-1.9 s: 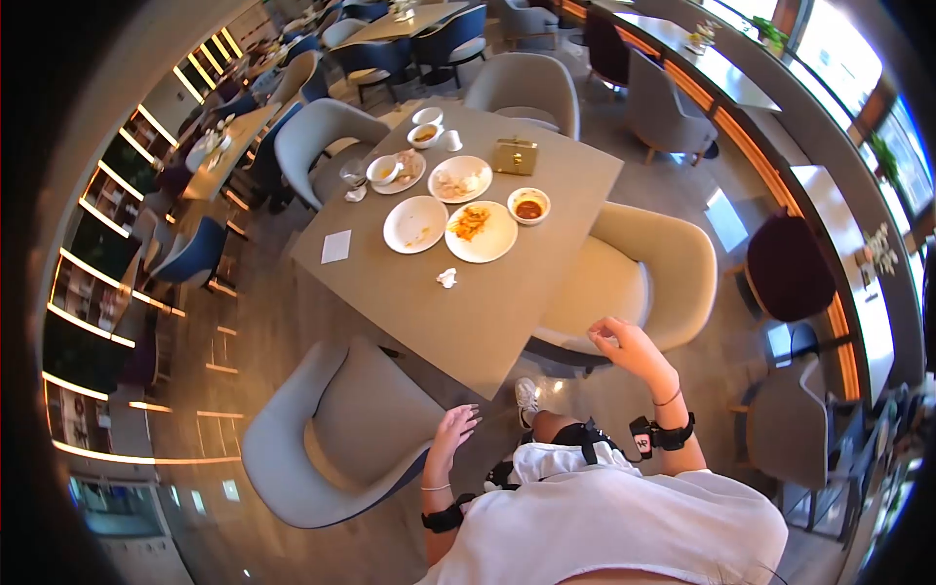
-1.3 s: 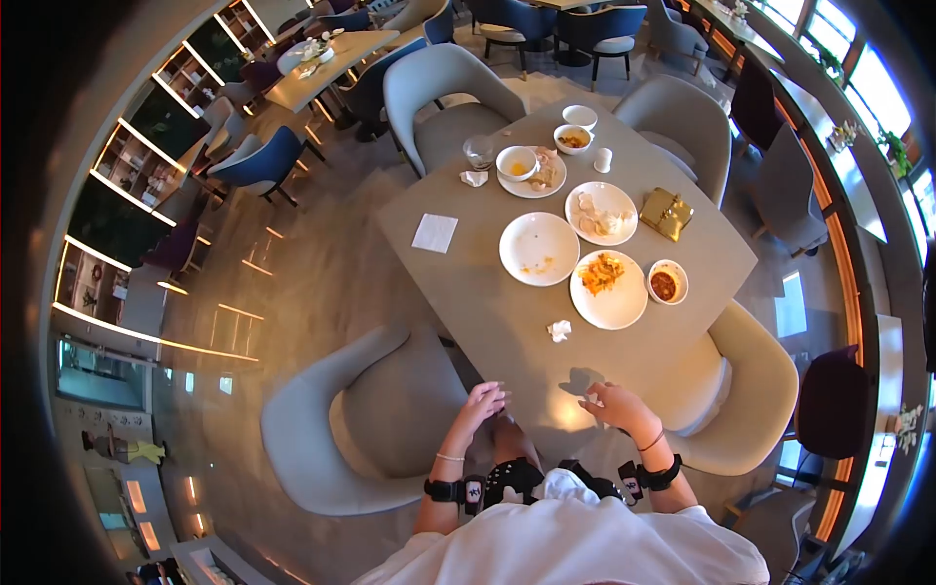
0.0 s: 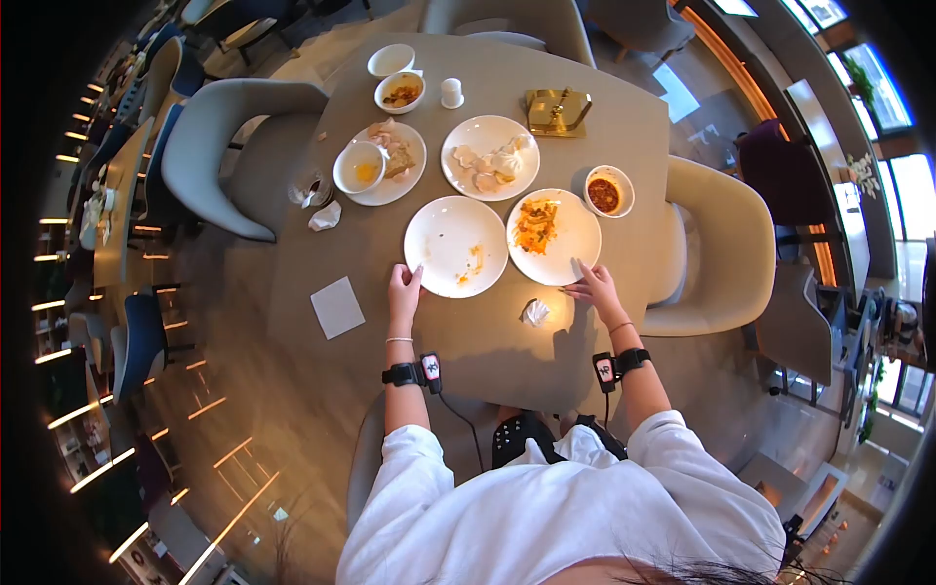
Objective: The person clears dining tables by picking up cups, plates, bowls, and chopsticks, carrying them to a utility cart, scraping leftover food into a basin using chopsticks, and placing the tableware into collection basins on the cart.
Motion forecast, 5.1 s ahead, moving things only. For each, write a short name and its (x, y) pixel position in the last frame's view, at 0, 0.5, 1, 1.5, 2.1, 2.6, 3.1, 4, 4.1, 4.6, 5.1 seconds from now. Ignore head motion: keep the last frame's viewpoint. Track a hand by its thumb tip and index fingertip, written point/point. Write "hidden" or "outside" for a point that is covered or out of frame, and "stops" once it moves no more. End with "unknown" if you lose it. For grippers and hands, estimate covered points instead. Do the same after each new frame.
white plate with a few crumbs: (456, 247) (449, 263) (569, 362) (788, 366) (851, 383) (864, 352) (865, 322) (867, 336) stops
white plate with orange leftovers: (553, 237) (552, 241) (702, 404) (797, 447) (805, 488) (835, 471) (858, 439) (860, 425) (861, 423) (867, 412) (875, 383)
left hand: (421, 267)/(415, 274) (423, 297)/(409, 286) (545, 410)/(539, 394) (786, 385)/(782, 379) (858, 381)/(856, 381) (867, 355)/(866, 354) (870, 325)/(868, 323) (876, 336)/(873, 333) (881, 362)/(877, 362) (865, 424)/(863, 420) (873, 394)/(872, 390)
right hand: (582, 263)/(583, 267) (582, 265)/(577, 269) (732, 416)/(723, 412) (794, 473)/(790, 468) (798, 505)/(795, 503) (829, 485)/(827, 483) (855, 453)/(853, 451) (859, 438)/(857, 436) (859, 436)/(858, 434) (865, 423)/(864, 421) (875, 397)/(873, 395)

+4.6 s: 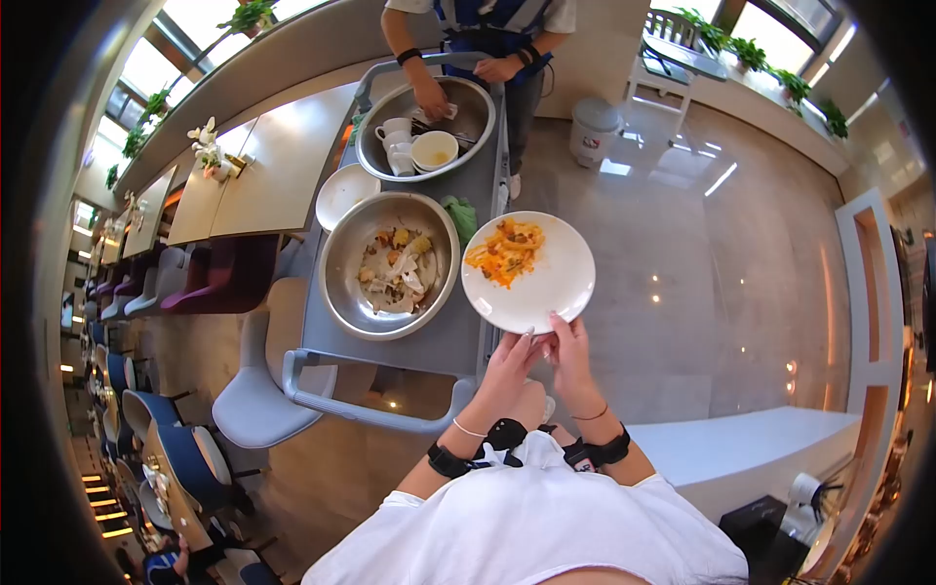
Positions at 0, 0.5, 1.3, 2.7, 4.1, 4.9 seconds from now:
white plate with orange leftovers: (528, 272) (447, 184) (419, 181) (416, 186) (417, 170) (411, 167)
pair of black chopsticks: hidden hidden hidden hidden (420, 106) (430, 126)
left hand: (523, 337)/(531, 320) (453, 227)/(451, 222) (436, 206)/(434, 211) (431, 211)/(430, 217) (425, 196)/(424, 202) (417, 193)/(417, 199)
right hand: (555, 311)/(552, 310) (491, 201)/(486, 212) (455, 145)/(460, 146) (448, 132)/(455, 128) (447, 103)/(452, 108) (456, 118)/(462, 120)

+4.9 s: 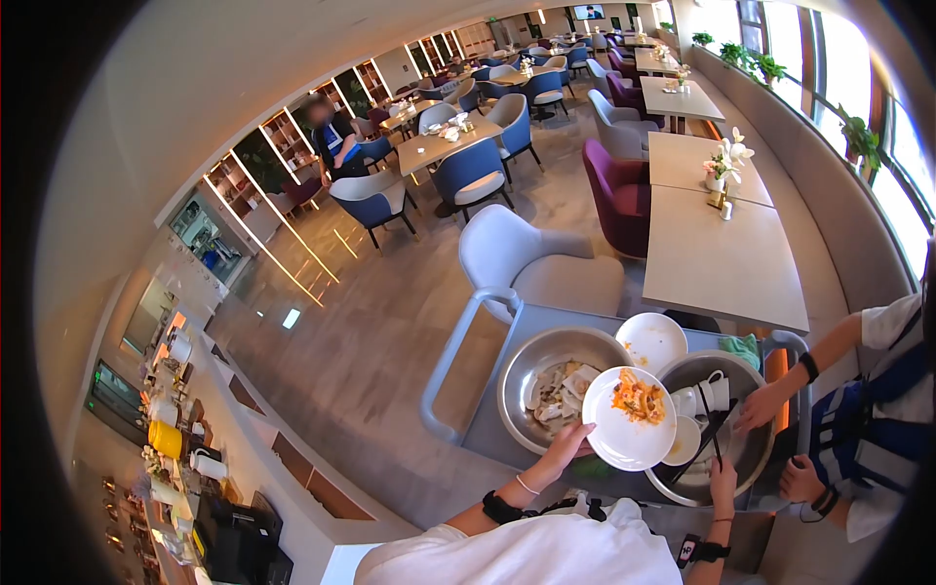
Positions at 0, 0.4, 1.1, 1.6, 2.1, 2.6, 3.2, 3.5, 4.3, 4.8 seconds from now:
white plate with orange leftovers: (629, 418) (626, 418) (654, 416) (674, 427) (669, 430) (671, 439) (673, 437) (673, 437) (669, 440) (660, 433)
pair of black chopsticks: (712, 430) (712, 423) (713, 446) (683, 455) (715, 468) (682, 448) (705, 456) (699, 453) (682, 449) (699, 463)
left hand: (592, 424)/(598, 423) (587, 424)/(594, 424) (614, 417)/(621, 420) (640, 425)/(644, 428) (638, 426)/(641, 427) (646, 435)/(646, 437) (648, 434)/(648, 436) (647, 433)/(647, 434) (644, 436)/(644, 435) (628, 412)/(630, 423)
right hand: (716, 458)/(716, 464) (716, 458)/(716, 461) (710, 473)/(698, 493) (688, 496)/(687, 507) (711, 500)/(714, 507) (688, 486)/(694, 489) (705, 489)/(710, 494) (701, 488)/(705, 492) (689, 488)/(693, 494) (711, 497)/(714, 502)

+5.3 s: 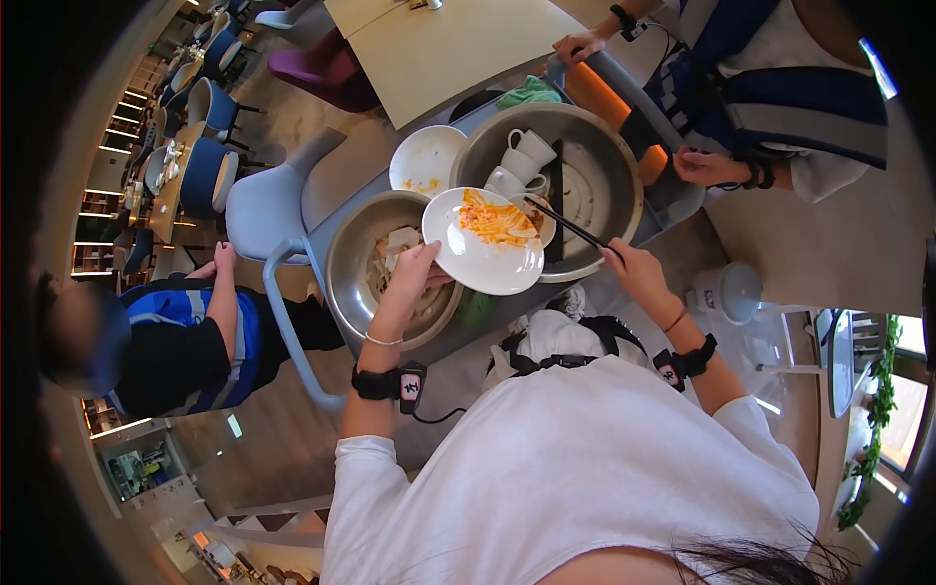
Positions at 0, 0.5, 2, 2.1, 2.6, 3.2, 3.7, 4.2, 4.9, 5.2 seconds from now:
white plate with orange leftovers: (483, 241) (480, 248) (430, 159) (431, 163) stops
pair of black chopsticks: (567, 224) (603, 216) (567, 173) (561, 179) hidden hidden hidden hidden hidden hidden
left hand: (437, 241)/(451, 250) (428, 266)/(442, 264) (394, 146)/(388, 156) (391, 155)/(383, 163) (277, 401)/(279, 392) (309, 486)/(313, 489) (224, 412)/(226, 414) (217, 395)/(222, 400) (166, 242)/(165, 240) (175, 184)/(174, 179)
right hand: (605, 253)/(612, 257) (627, 241)/(639, 233) (582, 210)/(590, 195) (573, 217)/(578, 202) (437, 360)/(432, 350) (245, 446)/(237, 442) (201, 360)/(201, 354) (170, 320)/(172, 315) (197, 199)/(203, 195) (199, 148)/(202, 145)

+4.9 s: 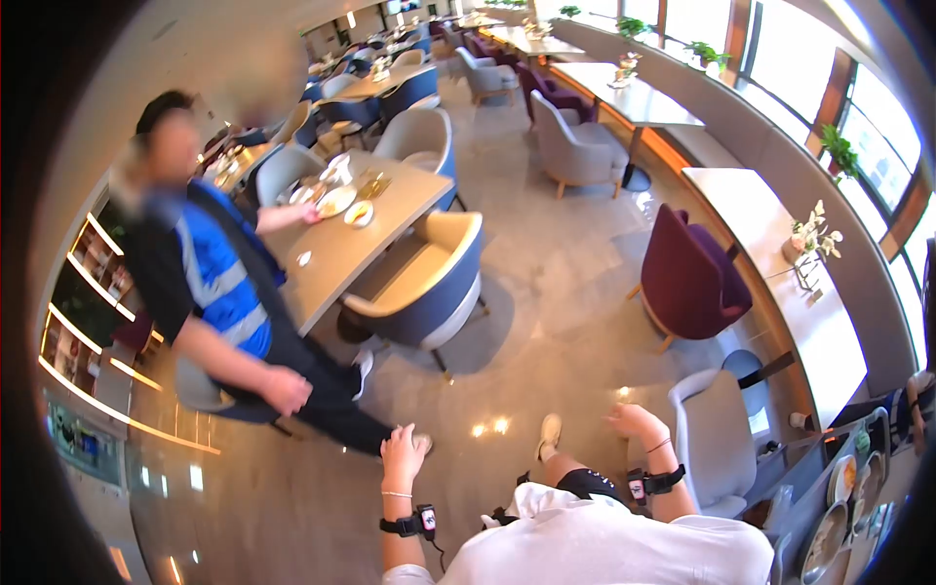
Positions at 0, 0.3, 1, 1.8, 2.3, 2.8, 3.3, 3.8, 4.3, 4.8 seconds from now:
left hand: (425, 441)/(412, 427) (496, 320)/(484, 301) (481, 204)/(463, 215) (450, 194)/(450, 207) (437, 171)/(438, 185) (480, 165)/(487, 173) (536, 177)/(538, 180) (466, 207)/(469, 212) (414, 192)/(408, 204) (378, 145)/(381, 147)
right hand: (608, 420)/(614, 416) (620, 306)/(622, 304) (585, 173)/(590, 174) (446, 105)/(444, 107) (412, 133)/(408, 137) (386, 159)/(383, 166) (379, 161)/(380, 165) (394, 134)/(390, 139) (390, 146)/(390, 150) (362, 149)/(364, 151)

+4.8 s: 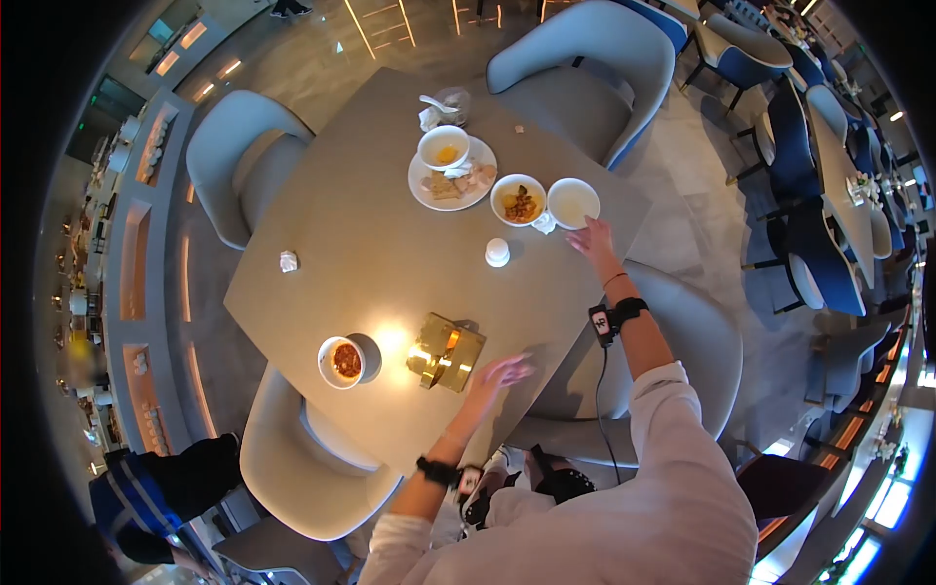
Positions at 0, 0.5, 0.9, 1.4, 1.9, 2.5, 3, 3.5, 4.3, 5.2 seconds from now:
empty white bowl: (572, 203) (617, 246) (628, 300) (619, 355) (390, 536) outside (205, 576) (184, 561) (167, 527) (170, 558)
white bowl with brown and yellow leftovers: (518, 200) (520, 199) (531, 201) (539, 221) (363, 556) outside outside outside outside (192, 576)
left hand: (504, 364)/(517, 357) (523, 217)/(532, 216) (527, 219)/(533, 222) (518, 250)/(525, 249) (369, 559)/(368, 553) outside outside outside outside (195, 580)/(195, 574)
right hand: (586, 218)/(590, 218) (623, 272)/(625, 264) (633, 326)/(631, 318) (634, 360)/(639, 347) (439, 501)/(442, 468) outside/(272, 578) (206, 569)/(205, 561) (181, 553)/(184, 550) (165, 521)/(166, 517) (187, 560)/(183, 552)

